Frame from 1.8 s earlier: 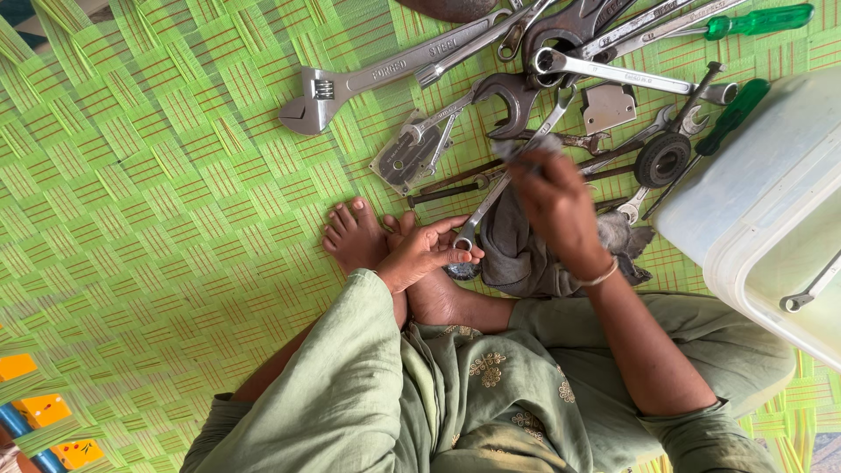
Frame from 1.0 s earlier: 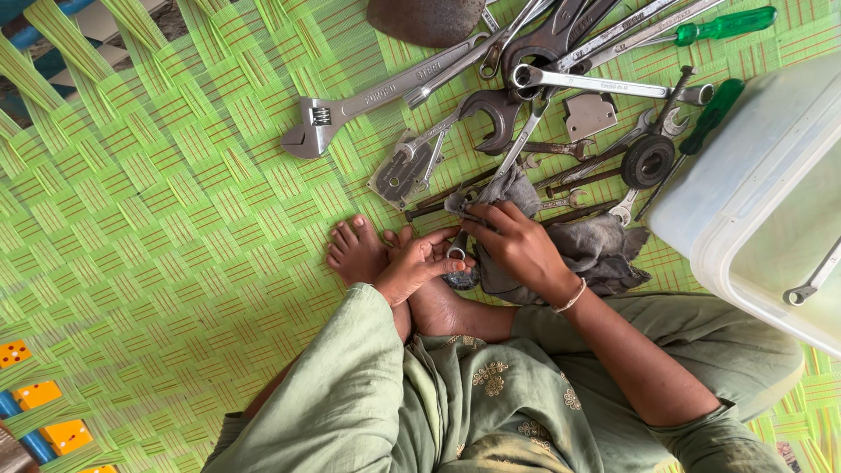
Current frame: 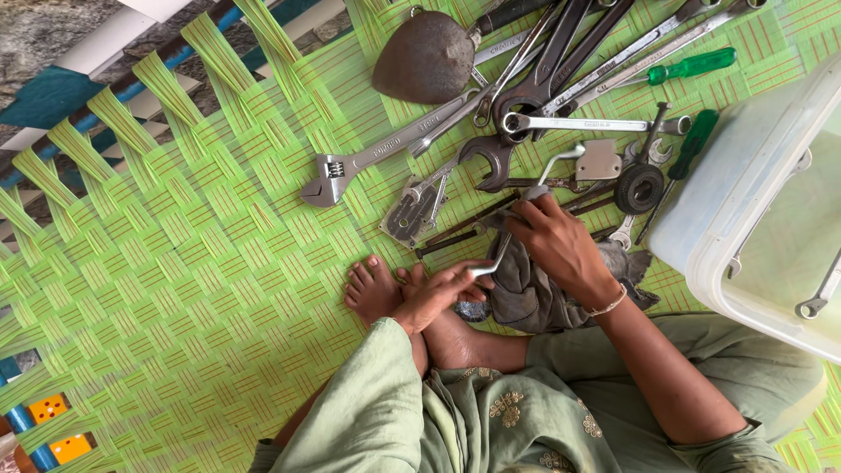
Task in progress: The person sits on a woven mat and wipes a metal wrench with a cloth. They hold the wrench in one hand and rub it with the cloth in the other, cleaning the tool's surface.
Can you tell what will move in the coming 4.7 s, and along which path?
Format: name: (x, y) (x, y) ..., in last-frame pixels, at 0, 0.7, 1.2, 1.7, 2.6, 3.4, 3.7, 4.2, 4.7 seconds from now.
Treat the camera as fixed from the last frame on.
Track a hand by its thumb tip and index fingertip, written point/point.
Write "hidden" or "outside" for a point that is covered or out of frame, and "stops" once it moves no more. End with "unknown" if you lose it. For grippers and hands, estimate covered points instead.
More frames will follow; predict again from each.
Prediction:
silver offset ring wrench: (524, 212) (488, 205) (491, 207) (485, 218) (483, 222) (475, 228) stops
grey cloth rag: (552, 279) (544, 268) (554, 266) (544, 270) (541, 264) (544, 275) stops
left hand: (460, 273)/(455, 261) (453, 253)/(464, 252) (459, 264)/(465, 255) (461, 267)/(461, 278) (459, 272)/(468, 268) (386, 250)/(354, 248) (421, 261)/(403, 253) (463, 278)/(459, 267) (462, 276)/(461, 258)
right hand: (528, 237)/(506, 221) (505, 221)/(490, 210) (489, 250)/(465, 237) (498, 224)/(489, 207) (525, 188)/(527, 171) (492, 220)/(480, 210) (488, 236)/(475, 225) (469, 257)/(464, 245) (485, 238)/(471, 228)

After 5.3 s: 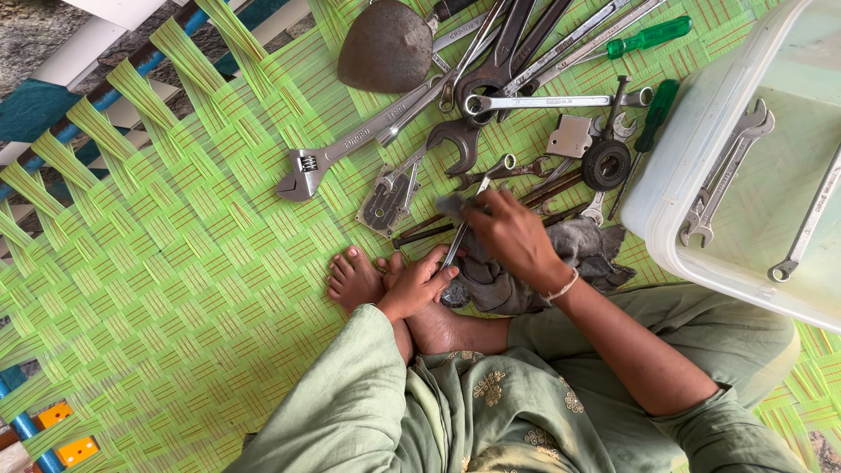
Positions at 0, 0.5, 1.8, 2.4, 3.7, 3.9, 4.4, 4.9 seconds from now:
silver offset ring wrench: (467, 223) (466, 222) (464, 222) (469, 223) (474, 224) (474, 224) (472, 213) (481, 199)
left hand: (456, 272)/(461, 255) (457, 269)/(462, 253) (461, 281)/(458, 241) (457, 273)/(453, 242) (450, 263)/(457, 266) (453, 267)/(451, 267) (450, 261)/(445, 247) (454, 261)/(456, 239)
right hand: (477, 218)/(467, 210) (480, 217)/(481, 201) (477, 210)/(469, 193) (483, 207)/(469, 194) (496, 221)/(473, 205) (484, 239)/(457, 228) (508, 197)/(483, 171) (503, 204)/(482, 178)

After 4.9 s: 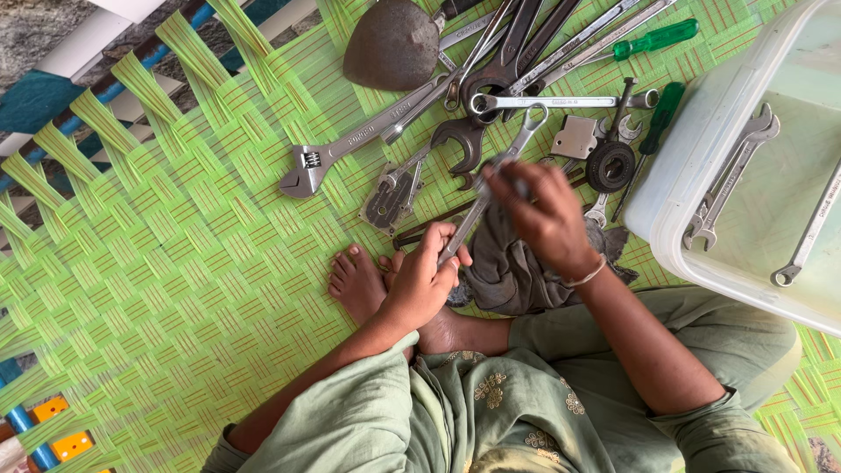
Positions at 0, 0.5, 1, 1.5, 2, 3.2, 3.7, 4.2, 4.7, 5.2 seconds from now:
silver offset ring wrench: (484, 197) (475, 197) (478, 208) (484, 212) (479, 206) (474, 209) (506, 210) (488, 203) (465, 213) (480, 208)
grey cloth rag: (532, 258) (553, 260) (536, 258) (528, 251) (531, 259) (545, 264) (531, 264) stops
left hand: (456, 259)/(458, 237) (465, 269)/(451, 233) (469, 282)/(456, 243) (470, 286)/(457, 248) (468, 283)/(454, 245) (468, 284)/(451, 251) (455, 253)/(451, 218) (451, 257)/(455, 250) (451, 257)/(456, 240) (443, 247)/(459, 235)
right hand: (506, 202)/(486, 175) (473, 256)/(446, 229) (499, 202)/(482, 181) (521, 177)/(510, 152) (496, 209)/(479, 188) (475, 243)/(452, 219) (503, 219)/(501, 203) (483, 223)/(475, 212) (503, 218)/(496, 165) (505, 202)/(488, 176)

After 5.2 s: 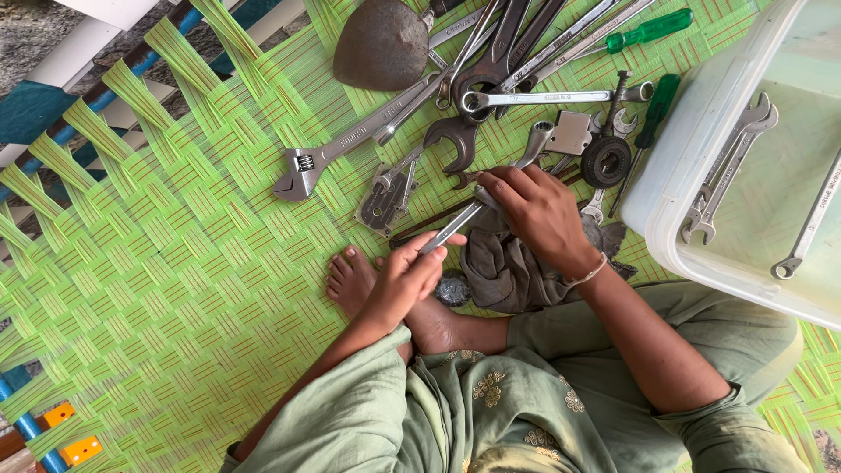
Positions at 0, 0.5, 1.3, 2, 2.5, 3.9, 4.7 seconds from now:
silver offset ring wrench: (476, 206) (475, 215) (473, 204) (471, 207) (472, 207) (479, 225) (481, 224)
grey cloth rag: (526, 258) (533, 255) (535, 259) (543, 258) (525, 250) stops
left hand: (439, 247)/(455, 234) (453, 261)/(452, 267) (447, 273)/(453, 255) (448, 282)/(450, 256) (460, 285)/(452, 259) (437, 256)/(443, 275) (444, 256)/(439, 269)
right hand: (501, 199)/(483, 174) (484, 225)/(469, 200) (477, 231)/(457, 206) (475, 246)/(445, 230) (507, 200)/(482, 176) (549, 162)/(540, 148) (539, 170)/(542, 168)

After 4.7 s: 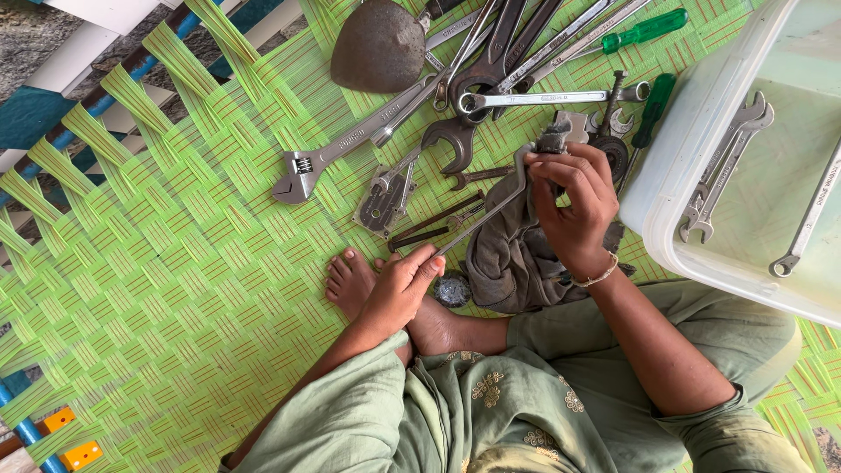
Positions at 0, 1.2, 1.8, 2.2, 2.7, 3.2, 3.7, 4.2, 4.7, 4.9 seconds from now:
silver offset ring wrench: (478, 223) (463, 221) (470, 235) (475, 235) (470, 233) (474, 228) (457, 220) (460, 220) (451, 218) (454, 222)
left hand: (442, 257)/(437, 269) (436, 259)/(425, 254) (444, 268)/(432, 268) (443, 271)/(424, 270) (438, 269)/(426, 271) (430, 271)/(432, 267) (437, 273)/(446, 243) (436, 273)/(445, 240) (442, 282)/(440, 240) (444, 286)/(440, 239)
right hand: (535, 169)/(538, 167) (526, 180)/(531, 163) (540, 179)/(546, 157) (556, 176)/(537, 183) (534, 174)/(544, 159) (545, 165)/(526, 174) (504, 193)/(511, 176) (501, 192)/(491, 169) (461, 249)/(445, 229) (492, 186)/(483, 167)

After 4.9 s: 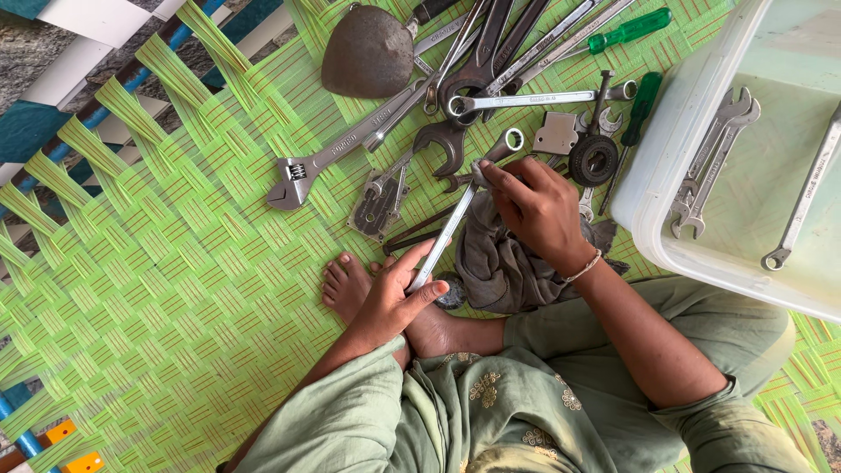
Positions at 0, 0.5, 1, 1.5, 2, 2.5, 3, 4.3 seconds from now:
grey cloth rag: (518, 252) (531, 261) (537, 255) (519, 254) stops
right hand: (490, 187)/(480, 169) (466, 235)/(451, 213) (447, 293)/(417, 266) (492, 192)/(474, 168) (511, 179)/(492, 152) (501, 181)/(490, 170) (526, 174)/(524, 148) (490, 198)/(481, 170)

